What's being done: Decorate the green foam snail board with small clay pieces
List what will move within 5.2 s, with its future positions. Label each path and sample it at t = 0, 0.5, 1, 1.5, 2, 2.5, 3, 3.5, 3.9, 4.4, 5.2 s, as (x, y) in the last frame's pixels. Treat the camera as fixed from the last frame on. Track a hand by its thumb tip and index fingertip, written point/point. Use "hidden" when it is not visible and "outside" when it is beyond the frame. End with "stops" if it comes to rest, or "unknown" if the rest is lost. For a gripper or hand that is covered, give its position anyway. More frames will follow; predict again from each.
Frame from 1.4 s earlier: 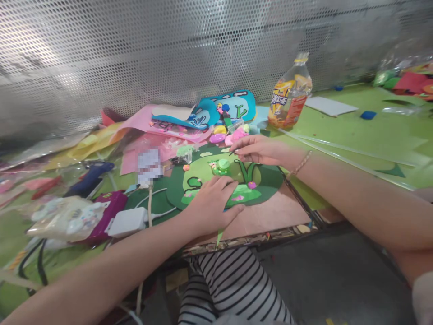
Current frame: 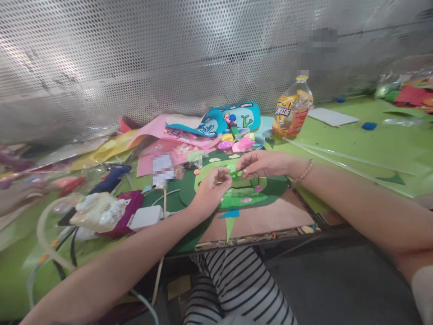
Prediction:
thin dark clay strip: (238, 172) (237, 175) (239, 178) (238, 180) (237, 176) (238, 176) (234, 174) (231, 178) (222, 185) (194, 186) (196, 189)
left hand: (231, 180)/(230, 174) (230, 178)/(227, 172) (243, 191)/(233, 180) (240, 187)/(233, 182) (235, 181)/(231, 180) (235, 181)/(231, 180) (232, 177)/(228, 178) (198, 157)/(201, 154) (194, 187)/(197, 191) (191, 191)/(193, 194) (194, 194)/(193, 195)
right hand: (245, 175)/(238, 170) (247, 180)/(237, 173) (247, 186)/(243, 174) (245, 184)/(242, 178) (239, 174)/(240, 178) (236, 170)/(246, 178) (239, 177)/(238, 173) (236, 175)/(235, 172) (224, 182)/(224, 178) (198, 185)/(194, 187) (201, 187)/(198, 190)

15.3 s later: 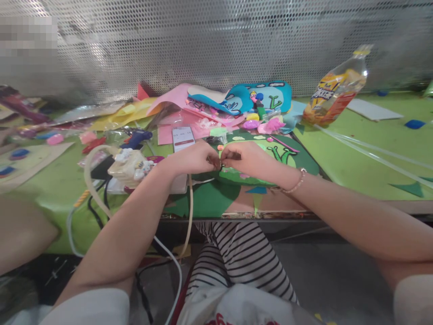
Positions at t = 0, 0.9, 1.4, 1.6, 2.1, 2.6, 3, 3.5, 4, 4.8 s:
thin dark clay strip: (221, 166) (219, 169) (219, 169) (218, 168) (218, 169) (219, 170) (220, 171) (221, 172) (222, 173) (224, 174)
left hand: (213, 168)/(218, 172) (212, 168)/(213, 171) (212, 168)/(213, 171) (212, 168)/(214, 172) (213, 168)/(215, 171) (217, 171)/(214, 172) (218, 173)/(205, 166) (221, 177)/(204, 166) stops
right hand: (226, 162)/(224, 164) (224, 168)/(219, 169) (224, 166)/(219, 168) (224, 167)/(219, 169) (224, 169)/(218, 172) (227, 173)/(220, 177) (233, 173)/(224, 178) (233, 174)/(229, 179) (236, 175)/(229, 181) (236, 178)/(232, 186)

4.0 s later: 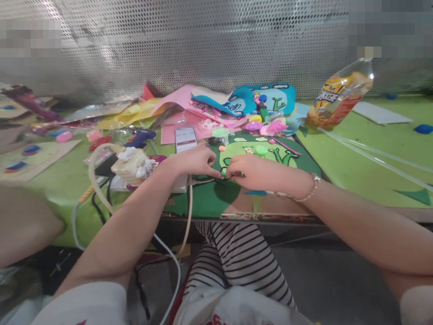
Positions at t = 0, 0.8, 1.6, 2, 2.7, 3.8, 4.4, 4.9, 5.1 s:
right hand: (236, 176)/(229, 182) (235, 179)/(232, 187) (239, 183)/(233, 190) (242, 189)/(242, 195) (241, 189)/(245, 194) (230, 188)/(232, 187) (238, 172)/(219, 170) (234, 176)/(217, 177) (235, 172)/(221, 173)

